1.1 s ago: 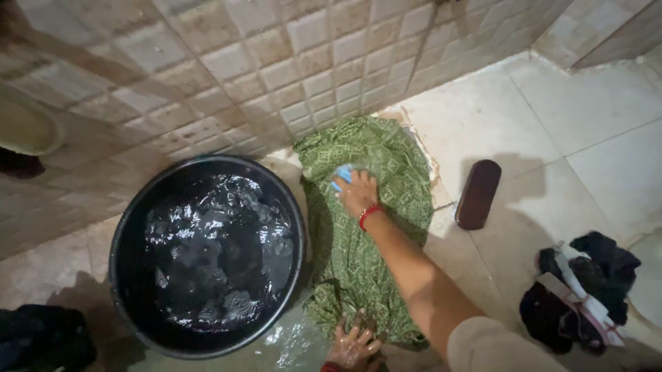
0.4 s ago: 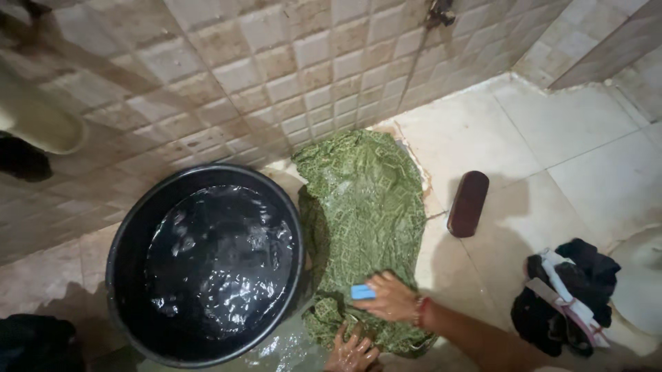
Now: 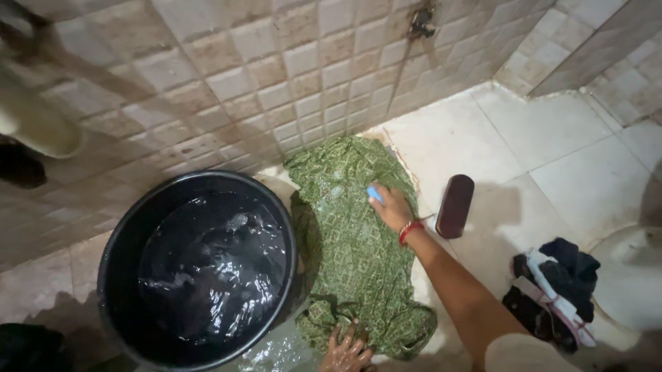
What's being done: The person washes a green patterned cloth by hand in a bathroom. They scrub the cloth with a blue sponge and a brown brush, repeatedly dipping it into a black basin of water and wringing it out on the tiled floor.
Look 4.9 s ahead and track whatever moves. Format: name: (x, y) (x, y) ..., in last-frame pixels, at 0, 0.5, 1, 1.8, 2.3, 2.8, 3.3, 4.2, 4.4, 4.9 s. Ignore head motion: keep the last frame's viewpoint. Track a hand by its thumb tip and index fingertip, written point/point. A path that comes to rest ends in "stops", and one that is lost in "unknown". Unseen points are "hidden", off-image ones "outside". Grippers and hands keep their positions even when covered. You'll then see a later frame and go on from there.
green patterned cloth: (357, 243) (359, 227) (350, 251) (352, 255) (353, 244) (362, 273) (367, 278) (382, 334) (370, 291) (345, 261)
blue sponge: (375, 194) (378, 200) (343, 185) (455, 210) (519, 271) stops
left hand: (377, 358)/(376, 341) (370, 267)/(371, 244) (358, 340)/(356, 335) (364, 350)/(362, 336) (361, 295)/(354, 261) (362, 273)/(350, 250) (358, 252)/(332, 224) (386, 352)/(376, 319) (361, 299)/(358, 273) (281, 309)/(287, 300)
right hand: (371, 202)/(372, 186) (369, 203)/(369, 190) (334, 201)/(337, 191) (443, 212)/(448, 197) (353, 250)/(352, 227) (368, 265)/(352, 247) (352, 249)/(350, 218) (392, 341)/(370, 311) (377, 278)/(372, 272) (427, 251)/(428, 231)

